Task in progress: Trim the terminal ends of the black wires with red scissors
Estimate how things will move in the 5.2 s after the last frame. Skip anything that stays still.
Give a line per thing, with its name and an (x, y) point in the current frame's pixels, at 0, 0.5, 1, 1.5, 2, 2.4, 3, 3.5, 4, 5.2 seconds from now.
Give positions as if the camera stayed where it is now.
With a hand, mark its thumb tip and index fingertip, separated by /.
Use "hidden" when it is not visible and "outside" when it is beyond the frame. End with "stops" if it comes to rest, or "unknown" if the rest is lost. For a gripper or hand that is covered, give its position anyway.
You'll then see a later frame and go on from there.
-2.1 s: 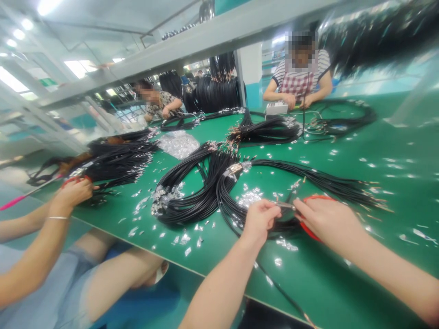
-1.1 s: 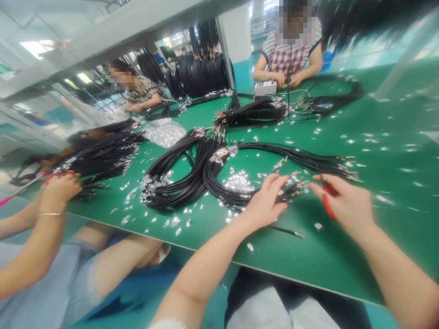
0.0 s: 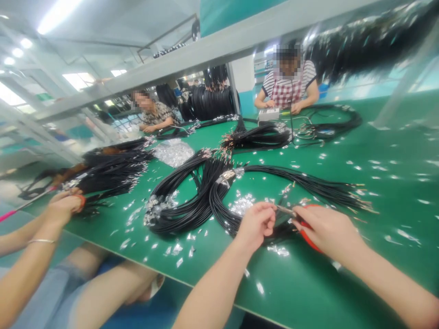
red scissors: (303, 226) (296, 215) (296, 221) (298, 217) (294, 219) (293, 222) (297, 222) (294, 218) (295, 219) (320, 221)
left hand: (276, 210)/(273, 208) (269, 207)/(263, 208) (269, 210)/(264, 210) (270, 211)/(265, 211) (265, 210)/(263, 211) (265, 211)/(263, 212) (265, 206)/(263, 211) (265, 206)/(263, 211) (265, 209)/(265, 211) (262, 204)/(263, 210)
right hand: (298, 217)/(298, 216) (290, 207)/(292, 214) (292, 211)/(295, 218) (285, 214)/(296, 216) (293, 211)/(293, 219) (297, 216)/(293, 220) (285, 215)/(294, 216) (288, 209)/(292, 216) (296, 211)/(294, 217) (304, 210)/(313, 211)

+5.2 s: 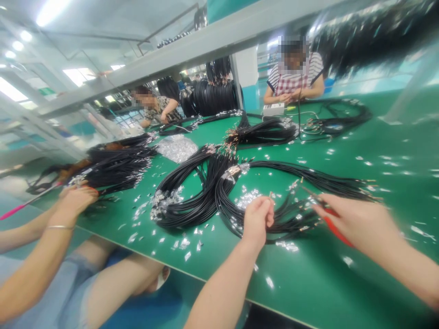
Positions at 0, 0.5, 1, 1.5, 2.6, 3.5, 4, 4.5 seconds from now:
red scissors: (329, 218) (379, 238) outside outside outside outside outside (435, 224)
bundle of black wires: (239, 170) (240, 170) (245, 170) (251, 171) (242, 170) (254, 167) (262, 166) (249, 165)
left hand: (273, 199)/(273, 205) (270, 199)/(269, 205) (305, 233)/(305, 238) (297, 252)/(302, 237) (230, 217)/(245, 214) (352, 189)/(351, 189) (359, 172)/(355, 174) (328, 180)/(320, 182)

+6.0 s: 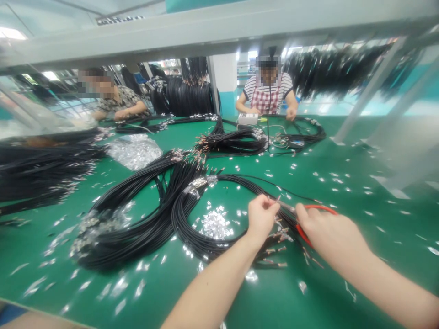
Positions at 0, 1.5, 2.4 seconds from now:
red scissors: (307, 219) (416, 293) hidden
bundle of black wires: (201, 184) (208, 190) (191, 181)
left hand: (277, 205)/(274, 208) (281, 235)/(285, 212) (197, 219)/(185, 221)
right hand: (318, 221)/(308, 219) (397, 256)/(384, 247) (251, 179)/(250, 179)

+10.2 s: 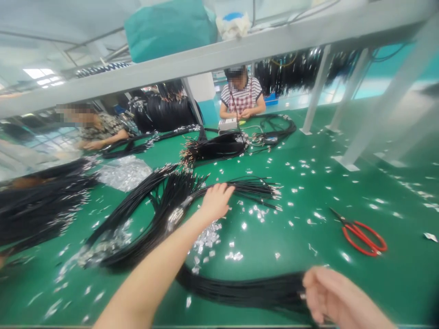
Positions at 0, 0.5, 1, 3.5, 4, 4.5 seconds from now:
red scissors: (359, 234) (358, 232) hidden hidden (222, 196) (316, 197)
bundle of black wires with foil tips: (176, 217) (179, 216) (186, 215) (160, 205) (156, 208) (162, 209)
left hand: (226, 204)/(234, 187) (246, 190)/(252, 184) (244, 186)/(247, 185) (202, 163)/(204, 161) (202, 168)/(205, 165) (209, 179)/(213, 176)
right hand: (312, 274)/(303, 292) (363, 244)/(357, 234) unknown

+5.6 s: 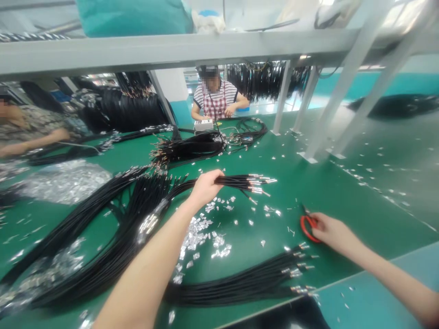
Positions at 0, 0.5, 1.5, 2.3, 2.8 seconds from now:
red scissors: (309, 226) (215, 245) (218, 207) (212, 219) (200, 228)
bundle of black wires with foil tips: (151, 224) (145, 222) (134, 225) (137, 224) (136, 221)
pile of silver foil scraps: (197, 233) (193, 234) (208, 229) (204, 232) (201, 236)
left hand: (222, 183)/(223, 183) (209, 183)/(215, 182) (205, 182)/(211, 181) (207, 179)/(210, 177) (204, 177)/(207, 175)
right hand: (315, 229)/(310, 219) (225, 243)/(218, 242) (221, 215)/(217, 214) (218, 219)/(213, 219) (208, 221)/(206, 223)

